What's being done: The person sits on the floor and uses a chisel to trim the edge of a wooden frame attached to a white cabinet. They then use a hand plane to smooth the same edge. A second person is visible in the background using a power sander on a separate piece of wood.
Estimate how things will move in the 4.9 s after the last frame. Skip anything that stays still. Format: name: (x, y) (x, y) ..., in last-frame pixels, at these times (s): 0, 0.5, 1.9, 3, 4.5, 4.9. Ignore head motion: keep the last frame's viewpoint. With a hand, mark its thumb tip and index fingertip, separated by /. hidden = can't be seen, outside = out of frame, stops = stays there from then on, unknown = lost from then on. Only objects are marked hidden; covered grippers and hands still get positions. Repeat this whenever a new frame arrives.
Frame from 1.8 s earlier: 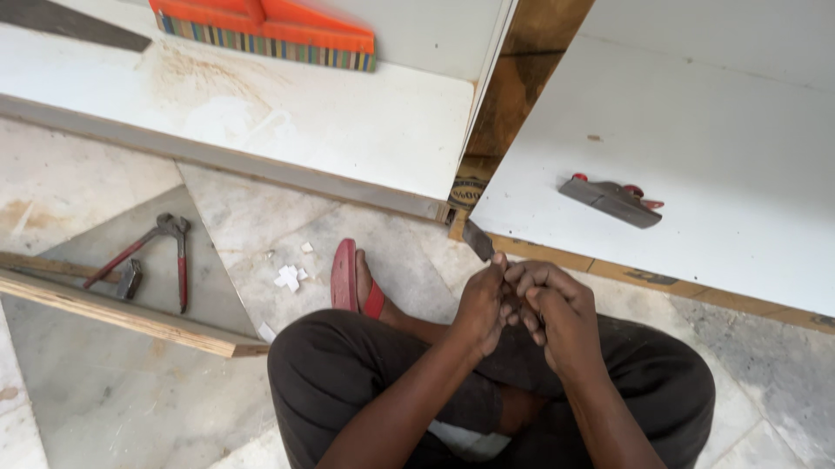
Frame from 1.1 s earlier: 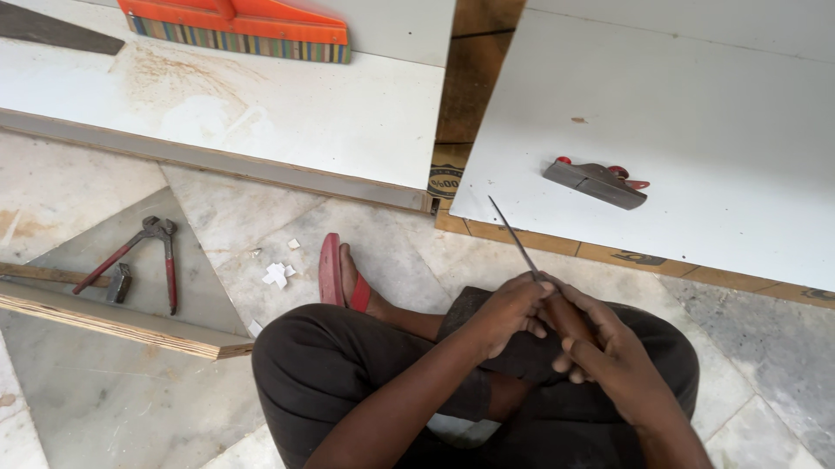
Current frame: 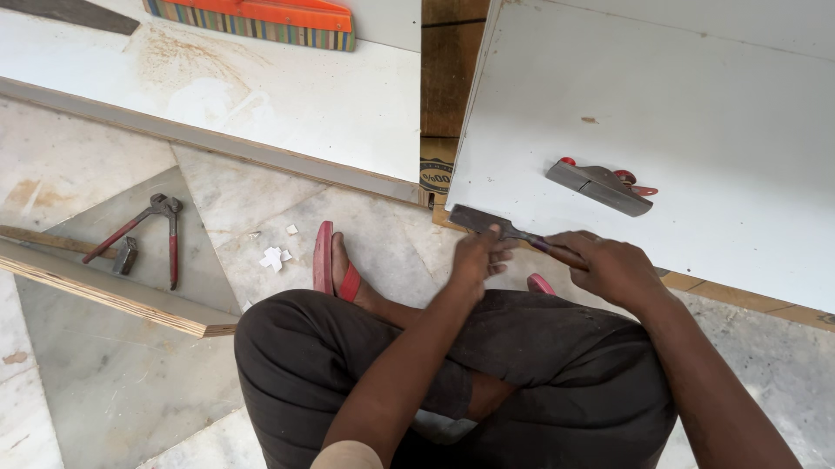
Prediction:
wood-handled chisel: (527, 237) (527, 212) (525, 209) (527, 212) (612, 197) (619, 206)
left hand: (494, 227)/(501, 234) (482, 209)/(496, 225) (483, 204)/(498, 224) (481, 205)/(496, 222) (548, 214)/(534, 193) (515, 273)/(521, 227)
right hand: (576, 273)/(559, 243) (581, 223)/(558, 208) (567, 231)/(554, 207) (569, 226)/(551, 210) (595, 203)/(608, 205) (597, 210)/(614, 208)

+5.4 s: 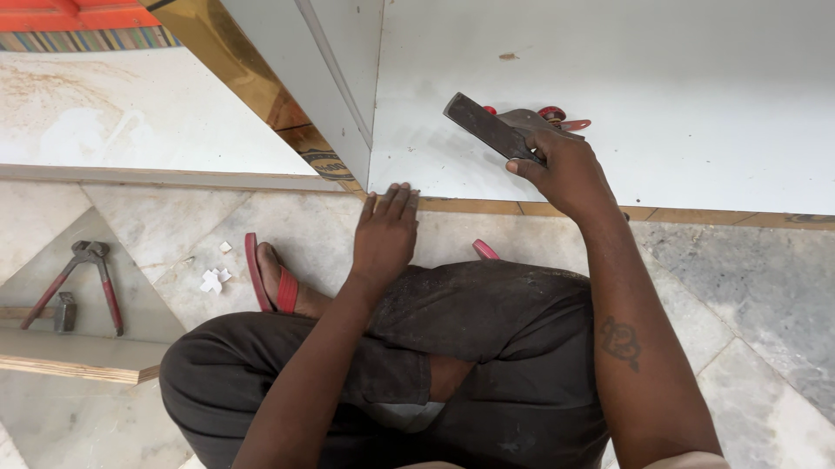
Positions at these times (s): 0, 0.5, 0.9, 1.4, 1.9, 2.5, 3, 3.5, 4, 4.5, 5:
wood-handled chisel: (535, 159) (529, 166) (533, 184) (509, 207) (506, 205) (531, 209) (474, 182) (488, 202) (464, 220) (479, 204) (465, 186)
left hand: (412, 222)/(412, 193) (439, 224)/(436, 190) (416, 212)/(401, 175) (473, 238)/(464, 189) (470, 239)/(462, 191) (489, 248)/(483, 198) (449, 210)/(438, 164) (404, 204)/(400, 199) (355, 217)/(366, 225) (373, 179)/(363, 203) (368, 188)/(363, 202)
right hand: (508, 170)/(528, 162) (501, 177)/(524, 169) (510, 191)/(529, 185) (493, 217)/(511, 213) (494, 215)/(512, 216) (513, 219)/(533, 215) (464, 190)/(479, 190) (477, 214)/(483, 203) (446, 238)/(439, 205) (461, 212)/(465, 194) (451, 192)/(457, 177)

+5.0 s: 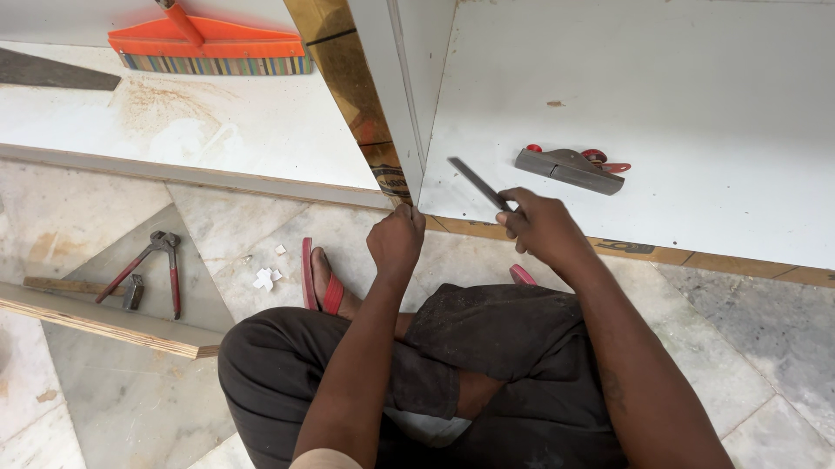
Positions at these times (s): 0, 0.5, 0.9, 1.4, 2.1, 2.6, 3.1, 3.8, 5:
wood-handled chisel: (509, 212) (509, 243) (463, 276) (439, 271) (450, 255) (486, 203) (484, 193) (493, 179) (499, 191)
left hand: (415, 209)/(409, 221) (422, 217)/(416, 225) (440, 250)/(457, 263) (426, 246)/(444, 254) (395, 241)/(393, 230) (372, 188)/(373, 179) (386, 170)/(378, 174) (366, 132)/(357, 126) (386, 208)/(378, 185)
right hand: (496, 217)/(501, 204) (496, 223)/(496, 201) (448, 264)/(445, 237) (423, 259)/(421, 233) (433, 239)/(451, 220) (474, 178)/(474, 196) (478, 169)/(490, 175) (491, 173)/(503, 168) (500, 184)/(519, 176)

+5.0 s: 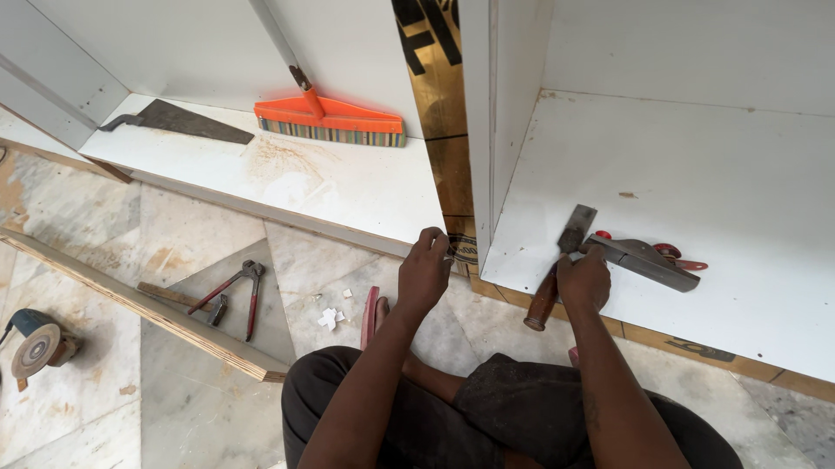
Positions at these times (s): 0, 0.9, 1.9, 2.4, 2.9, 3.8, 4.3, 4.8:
wood-handled chisel: (561, 263) (562, 259) (559, 259) (559, 326) (508, 339) (503, 323) stops
left hand: (451, 264)/(447, 243) (462, 278)/(448, 271) (479, 277)/(472, 282) (507, 300)/(528, 305) (499, 298)/(510, 311) (488, 285)/(501, 303) stops
right hand: (563, 257)/(583, 252) (487, 290)/(483, 271) (529, 283)/(565, 254) (564, 324)/(549, 319) (500, 339)/(508, 319) (490, 316)/(491, 302) stops

